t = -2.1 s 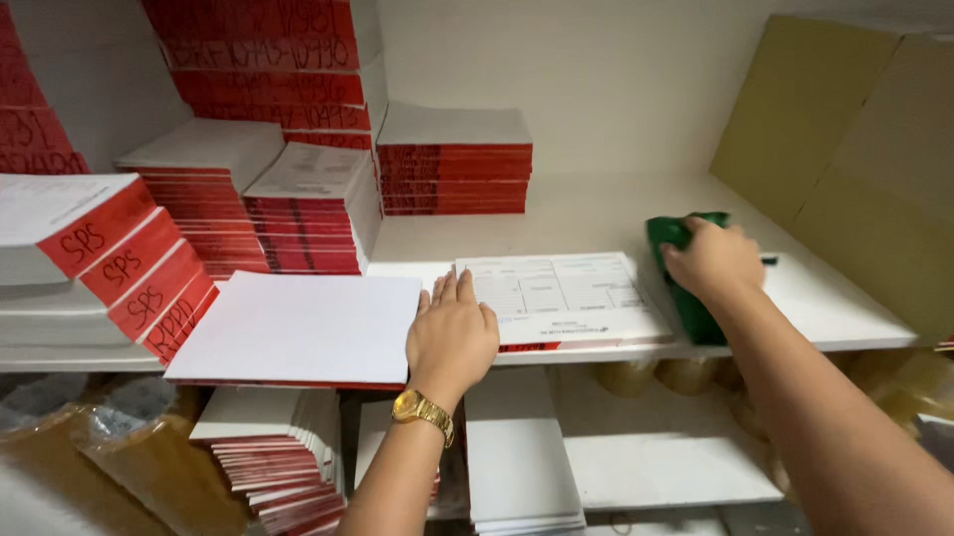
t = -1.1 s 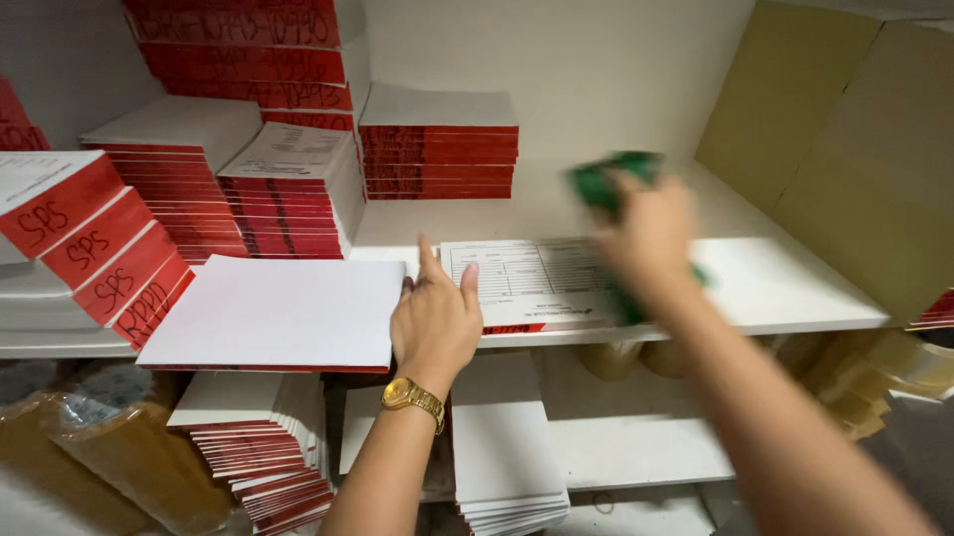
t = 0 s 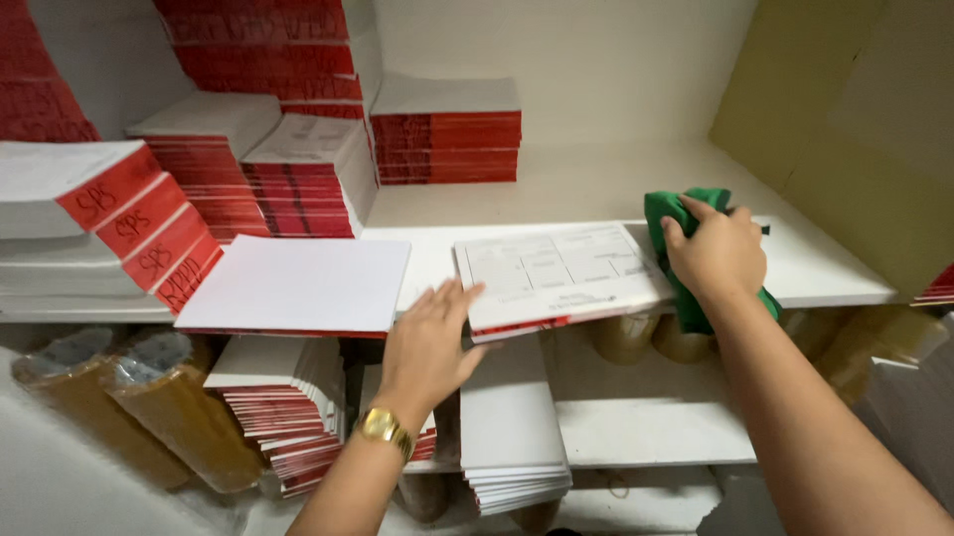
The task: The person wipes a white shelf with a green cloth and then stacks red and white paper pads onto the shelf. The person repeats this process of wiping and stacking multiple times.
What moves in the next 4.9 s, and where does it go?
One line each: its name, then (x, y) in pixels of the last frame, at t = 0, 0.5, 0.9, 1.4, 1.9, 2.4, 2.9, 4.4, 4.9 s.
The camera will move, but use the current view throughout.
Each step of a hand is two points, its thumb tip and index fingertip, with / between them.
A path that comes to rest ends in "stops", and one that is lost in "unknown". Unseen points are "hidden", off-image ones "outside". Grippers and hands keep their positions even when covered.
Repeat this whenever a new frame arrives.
green cloth: (698, 256) (700, 252) (707, 258) (560, 211) (607, 243) (633, 221) (665, 244) (647, 255) (697, 263)
printed form pad with red spine: (560, 277) (587, 259) (561, 240) (529, 260) (540, 259) (543, 256) (542, 260) (536, 256) (557, 265)
left hand: (486, 350)/(480, 286) (498, 264)/(510, 267) (472, 205)/(454, 211) (465, 228)/(458, 229) (457, 234)/(451, 234) (458, 233)/(453, 234) (491, 245)/(450, 235) (592, 292)/(569, 274) (518, 238)/(500, 226)
right hand: (665, 222)/(683, 202) (678, 218)/(700, 200) (680, 219)/(701, 202) (518, 185)/(523, 164) (571, 219)/(575, 198) (611, 186)/(611, 156) (643, 213)/(647, 185) (620, 230)/(617, 207) (662, 236)/(670, 216)

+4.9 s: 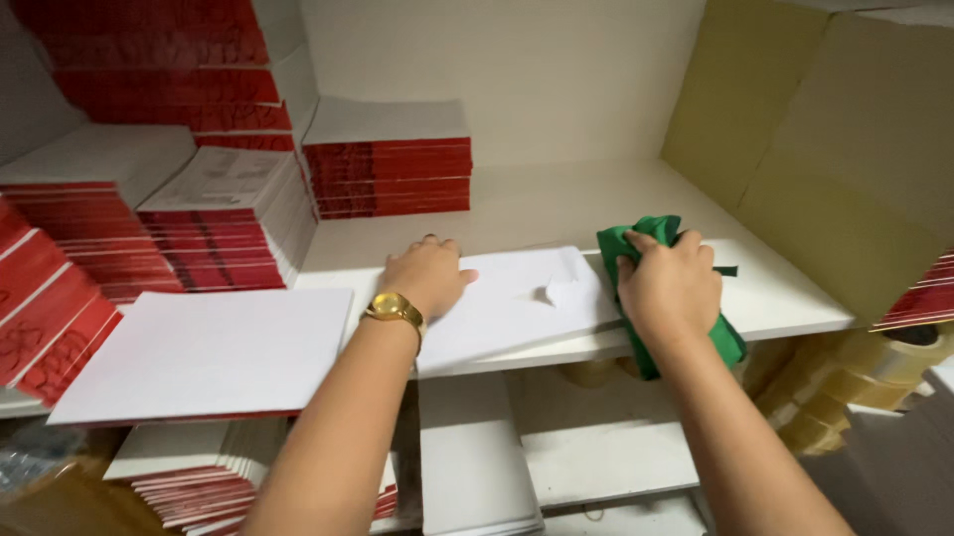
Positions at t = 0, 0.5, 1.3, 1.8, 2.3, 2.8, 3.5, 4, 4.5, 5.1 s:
green cloth: (659, 292) (657, 294) (630, 254) (629, 259) (622, 253) (631, 262) (638, 306) (492, 236) (549, 268) (534, 303)
printed form pad with red spine: (514, 304) (471, 243) (388, 115) stops
blank white pad with red spine: (212, 354) (212, 354) (212, 354) (212, 354) (212, 354) (226, 360) (434, 306) (434, 311) (455, 313) (451, 311)
left hand: (471, 272)/(452, 258) (452, 195)/(436, 179) (363, 148)/(390, 118) (363, 149)/(400, 123) (403, 135)/(402, 119) (348, 366)/(336, 287) (503, 324)/(503, 302) (382, 303)/(358, 284) (381, 295)/(374, 275) (371, 298)/(373, 280)
right hand: (622, 265)/(629, 243) (620, 265)/(625, 244) (588, 237)/(597, 214) (591, 239)/(598, 210) (588, 234)/(597, 208) (589, 240)/(598, 213) (611, 274)/(621, 244) (457, 251)/(454, 217) (520, 249)/(527, 229) (504, 270)/(498, 260)

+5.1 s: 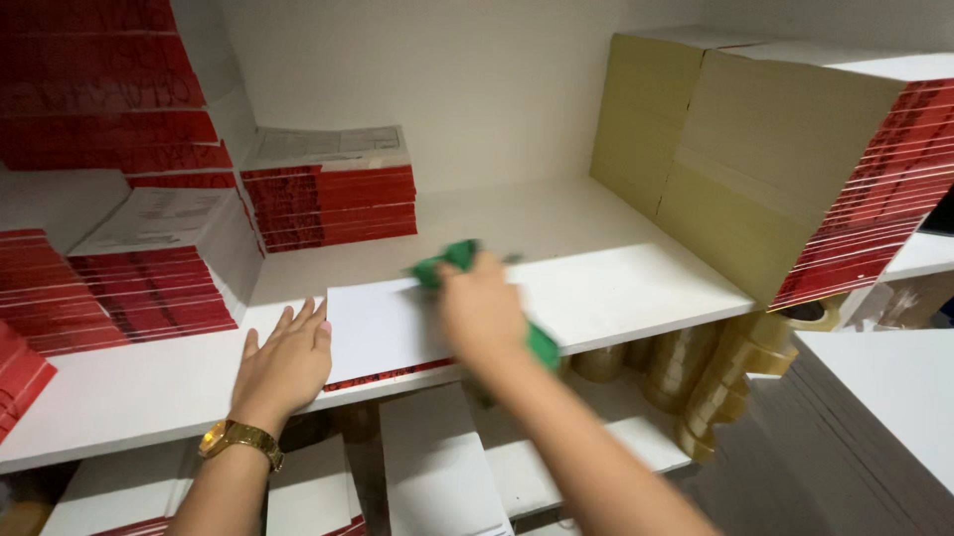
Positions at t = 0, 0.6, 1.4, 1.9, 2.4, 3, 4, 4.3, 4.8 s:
green cloth: (480, 313) (401, 294) (540, 302) (584, 278) (462, 276) (538, 275) (538, 249) stops
blank white pad with red spine: (405, 331) (433, 322) (419, 336) (428, 285) (407, 319) (424, 322) (347, 134) (335, 150) (324, 137)
left hand: (322, 324)/(324, 307) (325, 323)/(326, 306) (314, 417)/(343, 367) (324, 241)/(318, 252) (322, 290)/(321, 298) (331, 295)/(323, 304) (265, 148)/(272, 146) (378, 177)/(371, 143) (367, 139)/(374, 123)
right hand: (449, 285)/(444, 276) (363, 276)/(370, 276) (506, 290)/(499, 266) (579, 246)/(589, 225) (440, 237)/(453, 216) (515, 252)/(529, 240) (507, 235)/(515, 211) (506, 236)/(516, 211) (516, 236)/(527, 211)

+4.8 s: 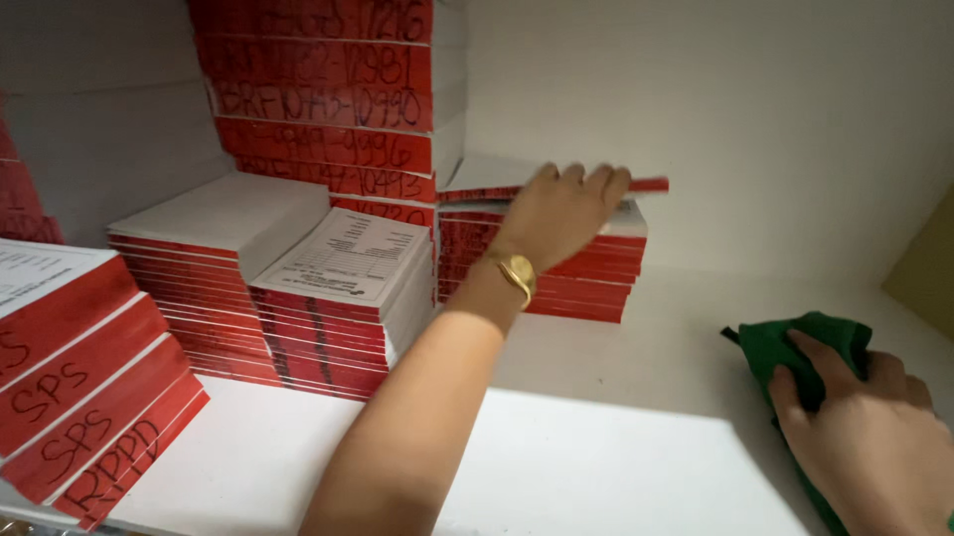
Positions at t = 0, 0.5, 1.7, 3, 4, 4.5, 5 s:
green cloth: (817, 402) (832, 414) (830, 413) (828, 417) (826, 410) (831, 444) outside
blank white pad with red spine: (544, 182) (571, 167) (551, 184) (538, 186) (542, 190) (548, 201) (548, 201)
left hand: (596, 193)/(613, 175) (583, 153)/(620, 115) (529, 199)/(567, 182) (586, 199)/(613, 192) (622, 246)/(614, 204) (530, 449)/(495, 362) (506, 494)/(479, 421)
right hand: (784, 373)/(807, 338) (787, 374)/(795, 336) (785, 377)/(790, 338) (784, 376)/(790, 338) (783, 375)/(798, 335) (772, 401)/(797, 368) (551, 507)/(564, 432)

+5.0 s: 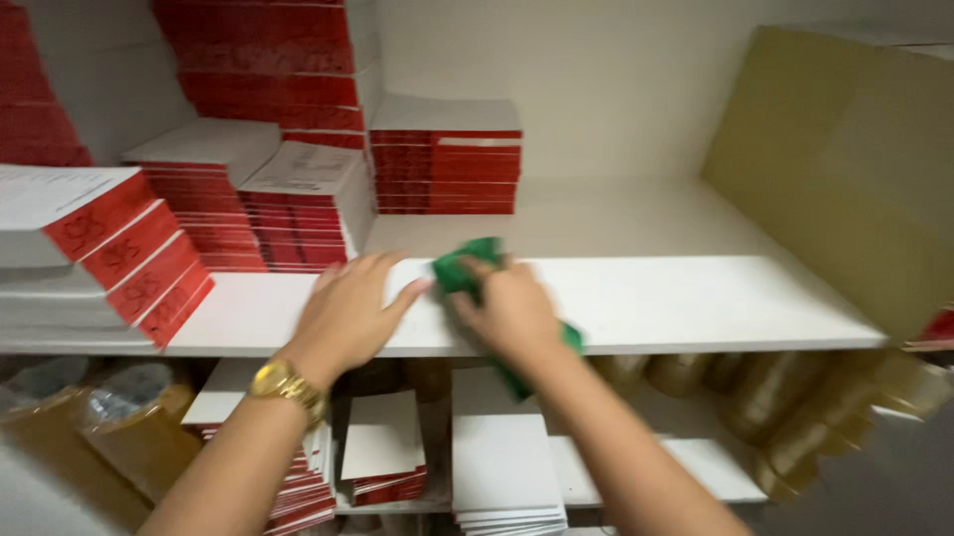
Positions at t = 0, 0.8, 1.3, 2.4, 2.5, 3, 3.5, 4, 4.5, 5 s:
green cloth: (495, 305) (393, 321) (666, 298) (680, 284) stops
stack of white pads with red spines: (504, 454) (504, 454) (504, 454) (504, 454) (501, 454) (503, 444) (506, 462) (515, 477) outside outside
left hand: (425, 280)/(410, 259) (347, 309)/(325, 284) (346, 354)/(324, 305) (457, 467)/(436, 434) (471, 468)/(444, 442) (487, 463)/(468, 470) (499, 476)/(478, 481) (500, 471)/(494, 490) outside outside
right hand: (459, 301)/(467, 263) (351, 317)/(354, 280) (629, 268)/(650, 242) (624, 217)/(639, 179) (614, 324)/(638, 299) (521, 455)/(550, 467) (525, 476)/(557, 483) (523, 487)/(553, 503) outside outside/(446, 529)

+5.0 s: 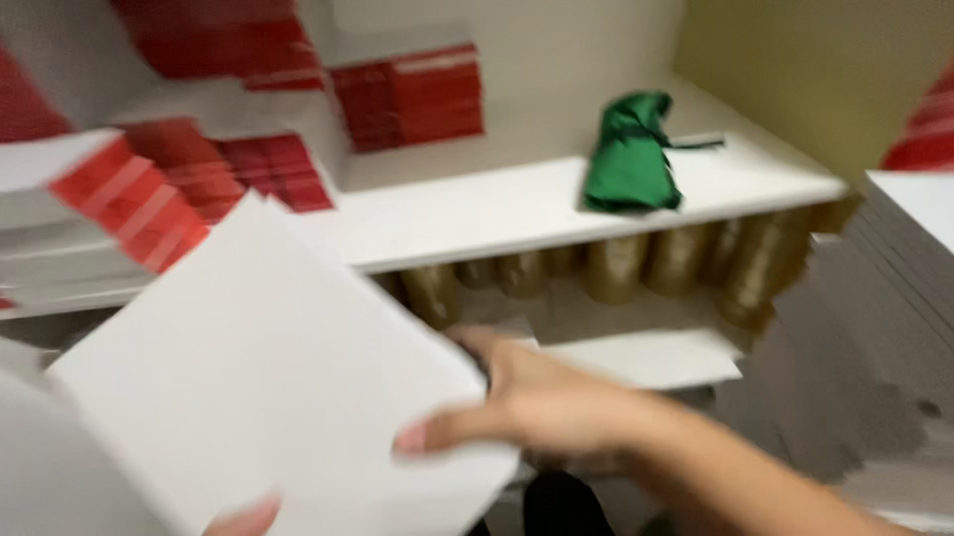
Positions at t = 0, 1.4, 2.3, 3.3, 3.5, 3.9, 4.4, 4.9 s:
green cloth: (632, 155) (632, 155) (647, 161) (647, 149) (617, 124) (517, 169) (673, 151) (703, 138)
stack of white pads with red spines: (283, 387) (245, 222) (266, 218) stops
blank white pad with red spine: hidden hidden (490, 190) (527, 191) (523, 192) (528, 192) (540, 186) (557, 134)
left hand: (278, 452)/(308, 424) (270, 214)/(313, 262) (512, 222)/(523, 217) (457, 209)/(434, 193) (445, 219)/(416, 169) (441, 218)/(429, 187) (515, 282)/(477, 148) (484, 175)/(490, 169)
right hand: (409, 442)/(407, 366) (526, 133)/(570, 122) (611, 165)/(635, 118) (621, 137)/(643, 113) (591, 130)/(596, 100) (487, 173)/(491, 145) (637, 147)/(643, 122) (691, 118)/(718, 95)

